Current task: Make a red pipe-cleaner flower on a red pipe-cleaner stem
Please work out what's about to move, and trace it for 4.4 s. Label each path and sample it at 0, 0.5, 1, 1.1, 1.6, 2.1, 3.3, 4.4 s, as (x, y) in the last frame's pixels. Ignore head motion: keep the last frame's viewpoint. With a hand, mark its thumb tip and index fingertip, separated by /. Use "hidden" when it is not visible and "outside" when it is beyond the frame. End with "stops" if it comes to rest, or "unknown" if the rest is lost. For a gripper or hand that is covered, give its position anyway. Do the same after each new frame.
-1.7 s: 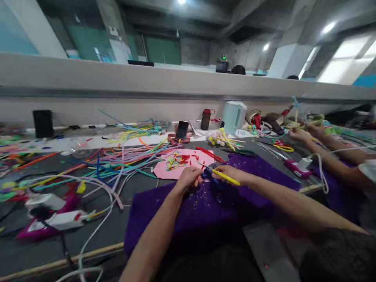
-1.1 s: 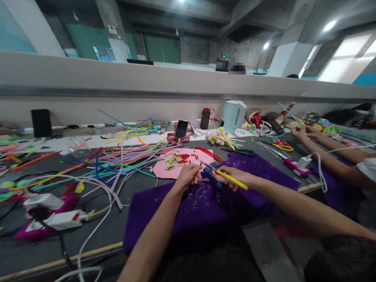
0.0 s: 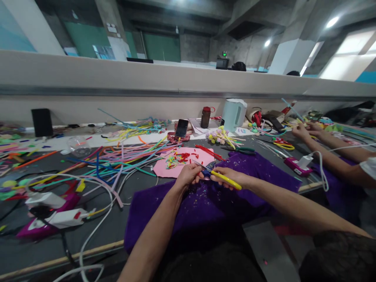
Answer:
left hand: (203, 168)/(202, 172) (203, 171)/(203, 175) (201, 168)/(201, 172) (202, 168)/(201, 174) (200, 167)/(200, 171) (197, 167)/(198, 167) (196, 163)/(196, 164) (203, 168)/(202, 172)

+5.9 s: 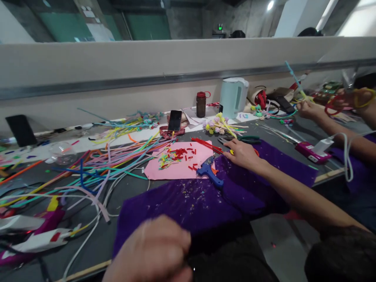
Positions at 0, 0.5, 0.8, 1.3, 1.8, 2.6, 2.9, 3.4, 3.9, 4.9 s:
right hand: (224, 153)/(224, 145) (213, 140)/(212, 135) (209, 141)/(207, 139) (175, 142)/(173, 142) (176, 140)/(178, 142) (179, 141)/(180, 142) (179, 143)/(180, 142) (182, 139)/(181, 140) (181, 141)/(181, 141) (169, 148)/(169, 150)

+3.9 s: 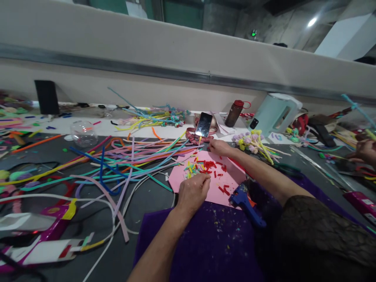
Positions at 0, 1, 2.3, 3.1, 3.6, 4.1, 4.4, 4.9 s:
blue hot glue gun: (244, 204) (244, 204) (244, 204) (244, 204) (244, 204) (244, 204) (244, 204) (253, 191)
left hand: (209, 181)/(211, 180) (210, 182)/(212, 181) (210, 184)/(213, 184) (209, 183)/(211, 183) (211, 185)/(213, 184) (211, 183)/(212, 182) (213, 183)/(214, 181) (217, 187)/(217, 185)
right hand: (211, 148)/(210, 148) (198, 154)/(197, 155) (195, 150)/(194, 152) (204, 142)/(206, 147) (224, 155)/(221, 156) (234, 163)/(231, 164) (249, 169)/(248, 172) (259, 203)/(259, 198)

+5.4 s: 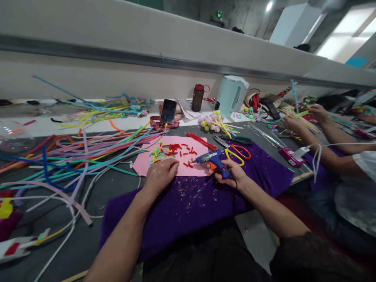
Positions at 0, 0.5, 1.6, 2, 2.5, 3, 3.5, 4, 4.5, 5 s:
blue hot glue gun: (214, 161) (211, 177) (215, 167) (217, 169) (216, 169) (214, 166) (210, 169) (209, 171) (210, 171) (218, 167)
left hand: (178, 166)/(179, 165) (203, 186)/(204, 170) (192, 175)/(192, 170) (193, 177)/(193, 172) (193, 179)/(193, 175) (190, 177)/(189, 175) (194, 179)/(196, 171) (193, 180)/(196, 176) (193, 180)/(195, 175) (181, 178)/(180, 175)
right hand: (221, 162)/(211, 167) (219, 180)/(212, 184) (227, 177)/(226, 180) (227, 175)/(227, 180) (228, 175)/(228, 178) (226, 173)/(224, 175) (224, 174)/(220, 179) (225, 177)/(218, 177) (223, 173)/(222, 180) (228, 174)/(226, 177)

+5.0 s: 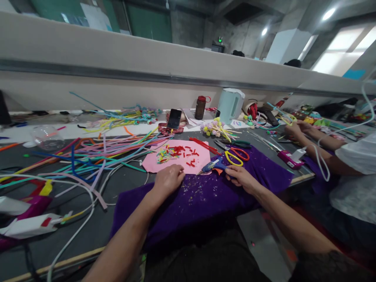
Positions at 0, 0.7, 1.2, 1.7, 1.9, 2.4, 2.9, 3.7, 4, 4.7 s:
pink sheet with pipe-cleaner scraps: (176, 156) (177, 156) (179, 156) (176, 160) (175, 161) (174, 165) stops
left hand: (184, 173)/(184, 171) (158, 176)/(157, 177) (159, 169)/(156, 168) (157, 180)/(160, 181) (157, 185)/(160, 185) (164, 191)/(160, 194) (204, 185)/(202, 176) (185, 183)/(186, 176) (187, 178)/(187, 177) (181, 157)/(183, 157)
right hand: (226, 169)/(225, 173) (225, 177)/(225, 169) (225, 177)/(224, 169) (225, 177)/(224, 169) (228, 174)/(226, 169) (230, 173)/(227, 168) (231, 171)/(228, 167) (225, 178)/(224, 166) (227, 168)/(224, 161) (207, 148)/(207, 149)

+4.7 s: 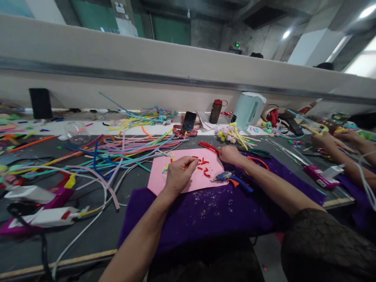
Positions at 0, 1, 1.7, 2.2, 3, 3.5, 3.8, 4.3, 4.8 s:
blue hot glue gun: (230, 178) (230, 178) (230, 178) (230, 178) (230, 178) (230, 178) (231, 175) (233, 174) (243, 158)
red pipe-cleaner stem: hidden (200, 208) (189, 203) (184, 202) (198, 199) (187, 202) (193, 203) (192, 204) (198, 200)
left hand: (197, 163)/(199, 163) (208, 173)/(212, 181) (206, 167)/(207, 172) (208, 171)/(207, 176) (207, 167)/(212, 172) (206, 168)/(203, 172) (208, 170)/(205, 175) (208, 178)/(205, 183) (206, 168)/(204, 171)
right hand: (222, 154)/(222, 155) (205, 163)/(205, 166) (206, 159)/(200, 160) (210, 169)/(204, 167) (212, 165)/(206, 163) (230, 168)/(225, 167) (239, 183)/(238, 175) (244, 181)/(246, 183) (251, 171)/(247, 168)

